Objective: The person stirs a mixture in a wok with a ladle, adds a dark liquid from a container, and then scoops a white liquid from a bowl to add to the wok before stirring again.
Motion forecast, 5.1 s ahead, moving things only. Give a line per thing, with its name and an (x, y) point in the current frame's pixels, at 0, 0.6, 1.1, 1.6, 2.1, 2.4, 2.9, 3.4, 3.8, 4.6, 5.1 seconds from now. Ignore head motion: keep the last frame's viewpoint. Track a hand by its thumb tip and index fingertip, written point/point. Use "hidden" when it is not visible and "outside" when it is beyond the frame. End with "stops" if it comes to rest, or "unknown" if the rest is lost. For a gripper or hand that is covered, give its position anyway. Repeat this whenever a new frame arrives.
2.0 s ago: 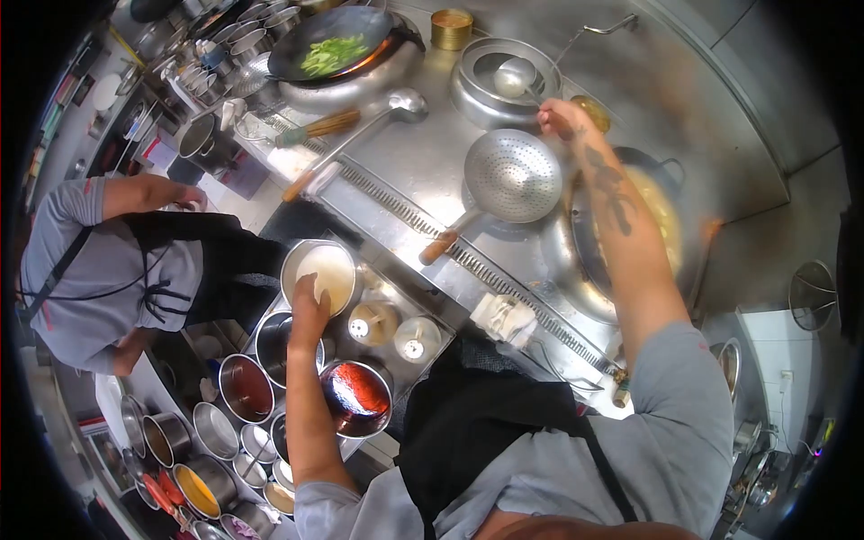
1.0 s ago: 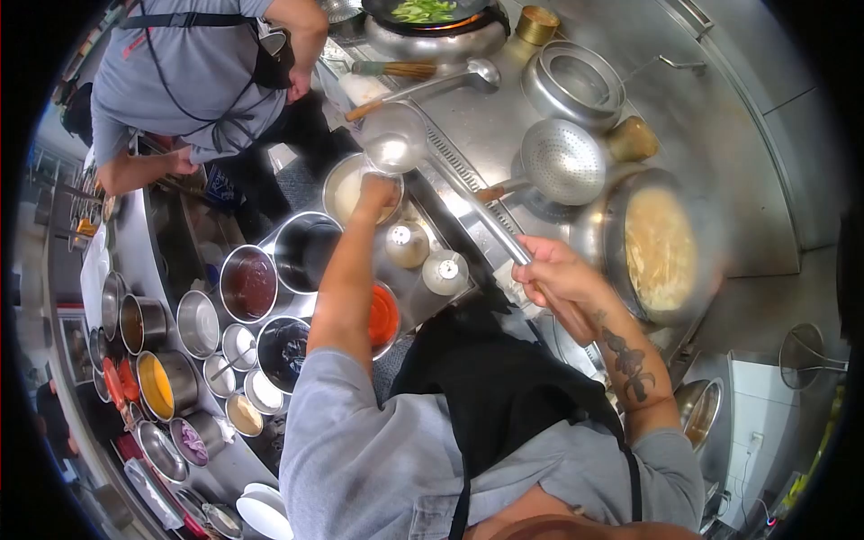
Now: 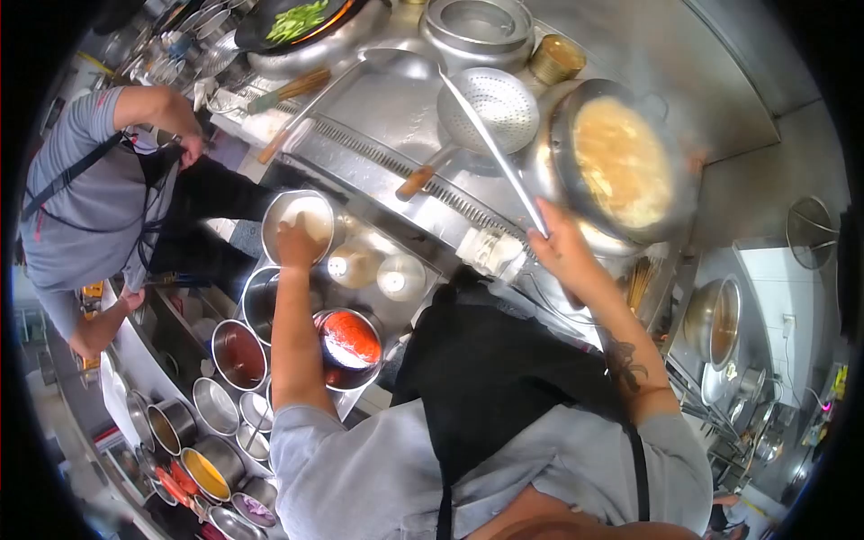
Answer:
steel ladle with wooden handle: (497, 155) (421, 219) (413, 222) (429, 233) (418, 231) (428, 233) (447, 236) (440, 236) (440, 240) stops
left hand: (324, 238)/(300, 213) (325, 237)/(302, 210) (325, 235)/(300, 209) (325, 236)/(303, 214) (326, 234)/(305, 218) (322, 226)/(306, 220) (338, 183)/(338, 180) (326, 237)/(304, 216) (326, 231)/(307, 218) (332, 196)/(331, 196) (323, 221)/(309, 204)
right hand: (532, 232)/(536, 197) (473, 278)/(458, 267) (466, 274)/(452, 266) (472, 278)/(456, 270) (467, 276)/(449, 266) (470, 271)/(453, 264) (483, 269)/(461, 264) (479, 271)/(457, 266) (476, 274)/(453, 268) (474, 284)/(461, 276) (475, 277)/(453, 271)

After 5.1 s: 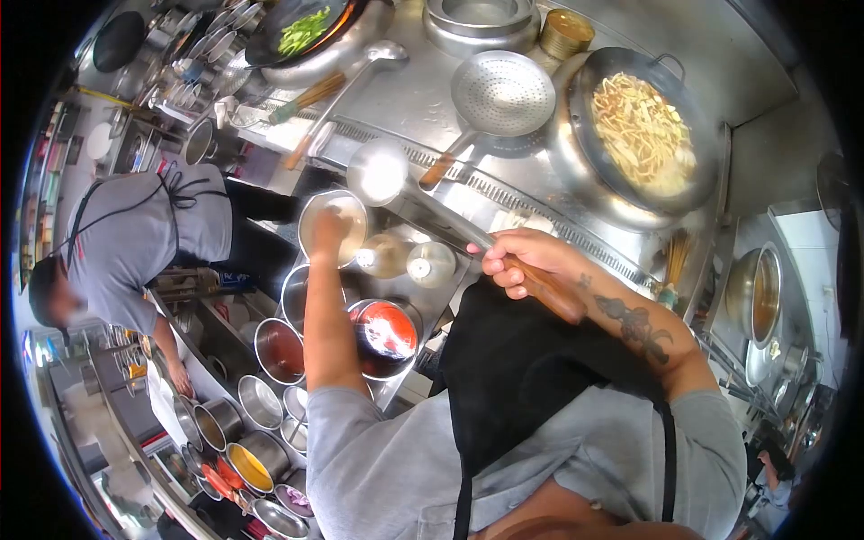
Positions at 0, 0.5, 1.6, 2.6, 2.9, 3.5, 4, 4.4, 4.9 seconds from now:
left hand: (353, 217)/(338, 203) (351, 230)/(335, 216) (357, 226)/(345, 225) (354, 241)/(335, 221) (354, 238)/(334, 219) (351, 231)/(339, 220) (352, 227)/(343, 223) (349, 226)/(342, 219) (356, 186)/(355, 184)

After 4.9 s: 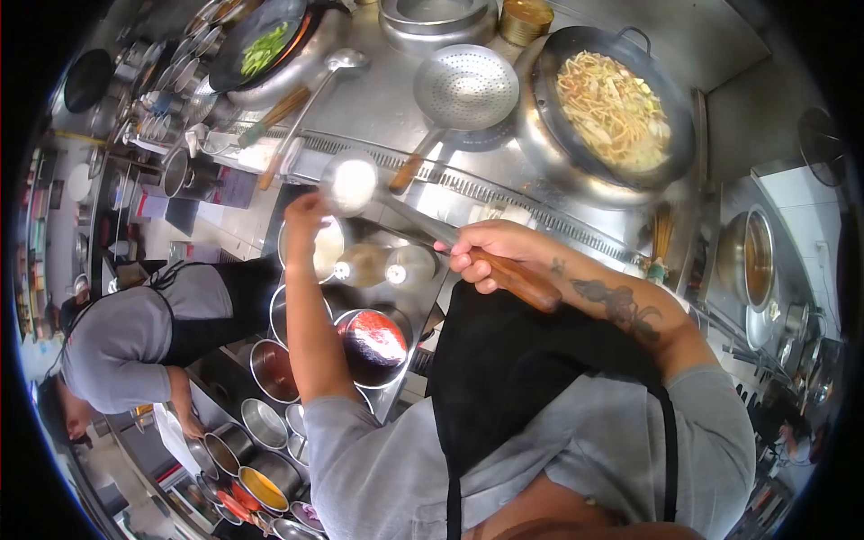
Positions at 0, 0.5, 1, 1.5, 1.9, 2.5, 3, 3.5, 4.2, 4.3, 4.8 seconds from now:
steel ladle with wooden handle: (432, 228) (426, 226) (430, 225) (450, 210) (514, 179) (673, 160) (728, 202) (684, 174) (694, 198) (684, 182) (677, 174)
left hand: (326, 200)/(326, 198) (333, 244)/(324, 240) (326, 242)/(319, 241) (344, 152)/(341, 148) (413, 132)/(405, 134) (552, 73)/(532, 68) (636, 66)/(615, 64) (556, 76)/(542, 75) (512, 57)/(495, 50) (516, 56)/(497, 49) (513, 62)/(490, 50)
right hand: (457, 251)/(443, 250) (456, 254)/(443, 250) (458, 248)/(439, 247) (478, 231)/(454, 232) (541, 201)/(519, 202) (686, 181)/(662, 172) (740, 234)/(723, 224) (675, 199)/(674, 195) (702, 232)/(700, 230) (677, 218)/(676, 217) (668, 210)/(667, 202)

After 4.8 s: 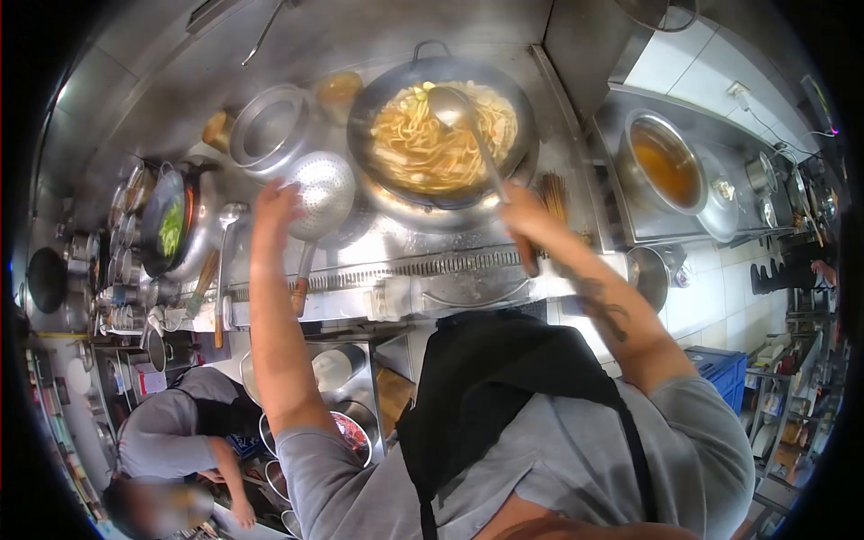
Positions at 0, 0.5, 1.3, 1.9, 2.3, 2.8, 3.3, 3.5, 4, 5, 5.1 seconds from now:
steel ladle with wooden handle: (489, 166) (476, 177) (487, 169) (499, 161) (459, 155) (472, 173) (509, 168) (523, 126) (462, 161) (482, 165) (479, 176)
left hand: (296, 184)/(285, 178) (311, 206)/(300, 190) (309, 217)/(302, 204) (315, 219)/(311, 208) (314, 228)/(310, 215) (313, 227)/(308, 213) (329, 231)/(325, 217) (333, 234)/(327, 220) (331, 223)/(324, 211) (328, 212)/(317, 196) (325, 208)/(311, 191)
right hand: (496, 207)/(498, 196) (481, 213)/(481, 213) (509, 223)/(510, 207) (515, 186)/(512, 186) (469, 180)/(463, 183) (493, 190)/(489, 195) (539, 199)/(528, 191) (548, 156)/(543, 147) (503, 199)/(496, 185) (487, 197)/(488, 195) (490, 200)/(488, 203)

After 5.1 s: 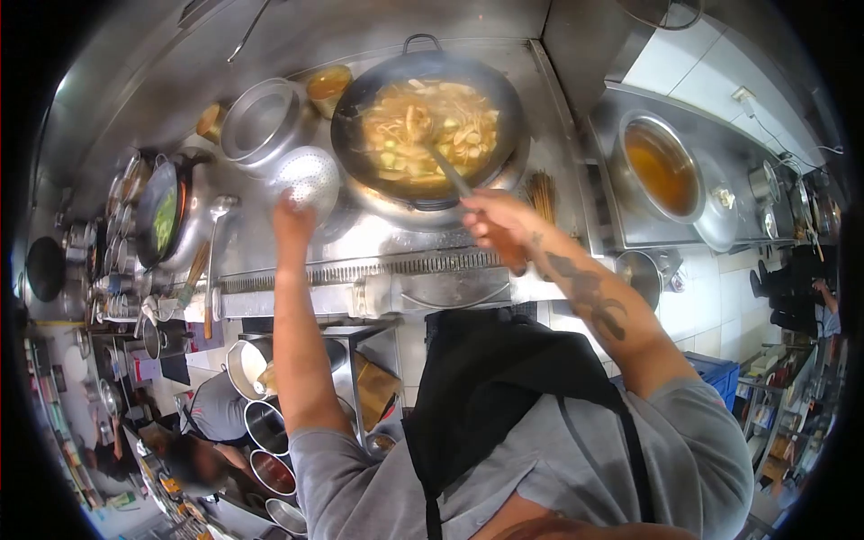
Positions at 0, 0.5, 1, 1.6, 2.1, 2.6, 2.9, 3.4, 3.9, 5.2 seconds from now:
steel ladle with wooden handle: (455, 178) (473, 181) (487, 155) (456, 189) (468, 186) (480, 183) (439, 178) (454, 183) (468, 159) (498, 172)
left hand: (304, 206)/(291, 190) (296, 199)/(280, 183) (298, 217)/(282, 203) (287, 164)/(281, 159) (299, 160)/(295, 162) (314, 156)/(308, 141) (318, 250)/(305, 230) (305, 275)/(291, 253) (313, 284)/(299, 265) (309, 267)/(296, 246)
right hand: (465, 204)/(463, 206) (501, 206)/(487, 209) (539, 209)/(534, 183) (486, 223)/(486, 219) (475, 206)/(473, 210) (506, 211)/(503, 208) (462, 208)/(464, 211) (473, 219)/(472, 219) (481, 193)/(483, 191) (510, 214)/(516, 208)

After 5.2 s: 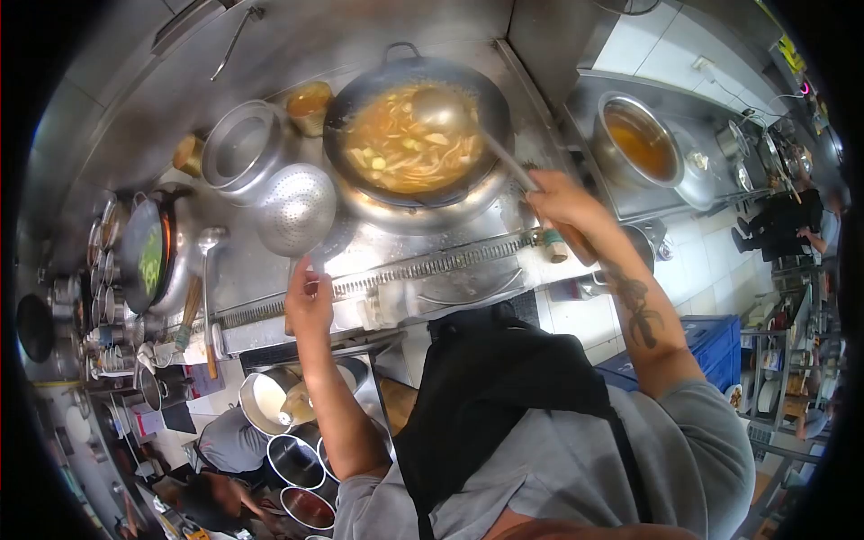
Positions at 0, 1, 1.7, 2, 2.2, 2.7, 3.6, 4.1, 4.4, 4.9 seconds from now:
steel ladle with wooden handle: (506, 159) (487, 184) (449, 166) (480, 195) (484, 163) (499, 152) (509, 120) (485, 125) (484, 157) (508, 176)
left hand: (327, 278)/(309, 259) (324, 269)/(312, 249) (301, 278)/(288, 261) (317, 281)/(303, 263) (320, 280)/(307, 263) (341, 292)/(321, 276) (361, 334)/(339, 321) (369, 335)/(347, 321) (371, 335)/(350, 321) (385, 323)/(370, 314)
right hand: (524, 197)/(527, 191) (500, 208)/(496, 207) (461, 198)/(462, 188) (503, 213)/(496, 213) (498, 204)/(499, 193) (516, 186)/(513, 181) (532, 156)/(527, 149) (493, 150)/(494, 145) (502, 165)/(500, 170) (535, 182)/(523, 184)

